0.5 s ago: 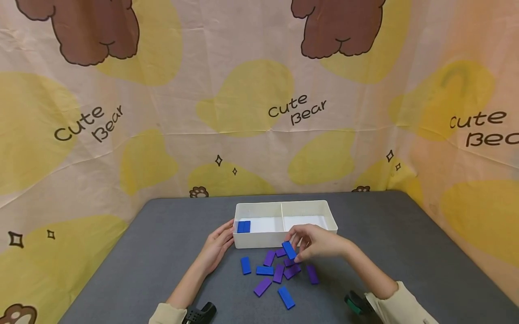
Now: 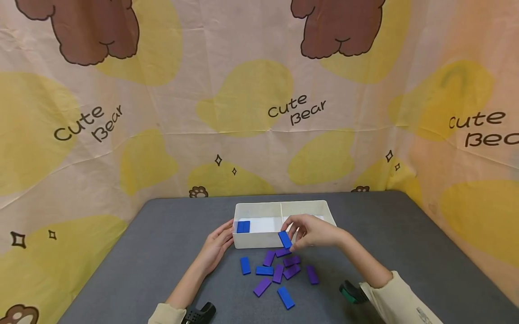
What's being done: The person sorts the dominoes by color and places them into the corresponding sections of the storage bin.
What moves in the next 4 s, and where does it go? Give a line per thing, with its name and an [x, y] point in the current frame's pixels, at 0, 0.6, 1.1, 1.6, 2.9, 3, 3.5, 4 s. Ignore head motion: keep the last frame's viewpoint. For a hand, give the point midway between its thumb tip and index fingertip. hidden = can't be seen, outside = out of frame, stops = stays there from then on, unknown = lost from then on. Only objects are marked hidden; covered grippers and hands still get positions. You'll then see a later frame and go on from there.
blue domino: [285, 240] [275, 227] [267, 220] [262, 216] [253, 217] [253, 217] [253, 220] [252, 224]
right hand: [284, 243] [274, 229] [266, 224] [260, 218] [251, 220] [250, 221] [251, 224] [251, 226]

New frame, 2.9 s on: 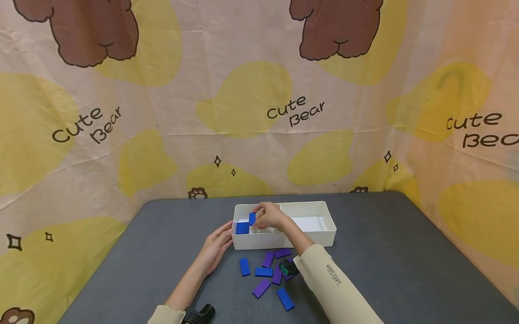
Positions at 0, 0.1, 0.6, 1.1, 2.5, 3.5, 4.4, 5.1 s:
right hand: [250, 221] [250, 222] [250, 225] [250, 228] [251, 230] [250, 229] [256, 218] [263, 223]

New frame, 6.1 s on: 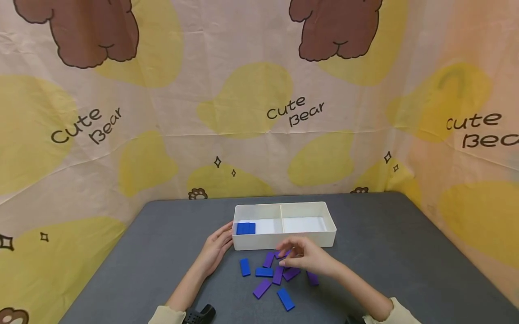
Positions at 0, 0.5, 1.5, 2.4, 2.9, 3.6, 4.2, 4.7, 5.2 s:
blue domino: [285, 299] [285, 299] [285, 299] [285, 298] [285, 294] [286, 284] [287, 273] [282, 261] [274, 243]
right hand: [276, 258] [278, 277] [285, 297] [284, 301] [283, 297] [284, 286] [285, 276] [280, 264] [272, 246]

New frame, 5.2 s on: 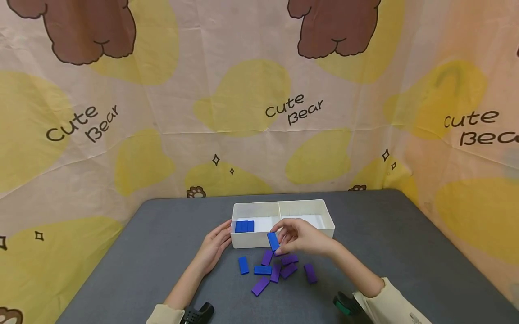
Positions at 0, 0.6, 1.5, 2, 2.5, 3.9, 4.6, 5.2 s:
blue domino: [273, 241] [268, 226] [263, 213] [259, 213] [255, 212] [257, 222] [257, 225] [257, 227]
right hand: [271, 244] [265, 229] [260, 214] [256, 214] [252, 215] [255, 223] [255, 227] [254, 228]

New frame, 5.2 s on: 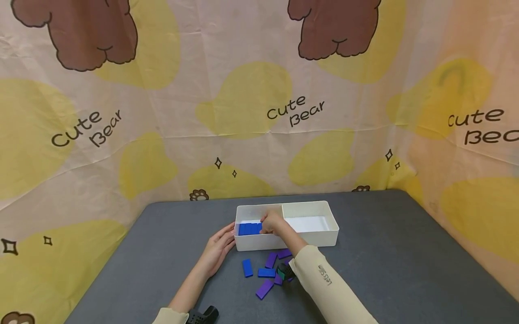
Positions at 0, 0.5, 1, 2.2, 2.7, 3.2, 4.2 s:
right hand: [257, 230] [257, 227] [252, 221] [257, 226] [259, 246] [259, 261] [259, 278]

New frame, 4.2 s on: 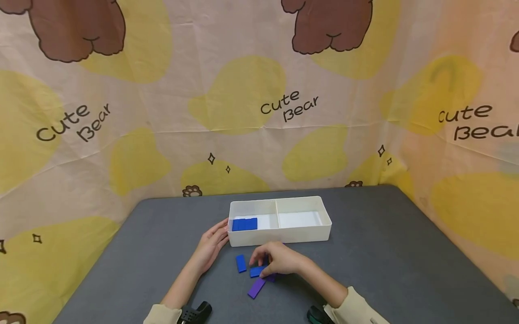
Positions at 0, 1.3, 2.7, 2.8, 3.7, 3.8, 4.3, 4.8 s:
blue domino: [258, 271] [257, 271] [262, 243] [263, 239] [269, 214] [269, 214] [266, 218] [263, 219]
right hand: [252, 273] [255, 275] [260, 247] [261, 242] [267, 217] [267, 217] [264, 220] [261, 222]

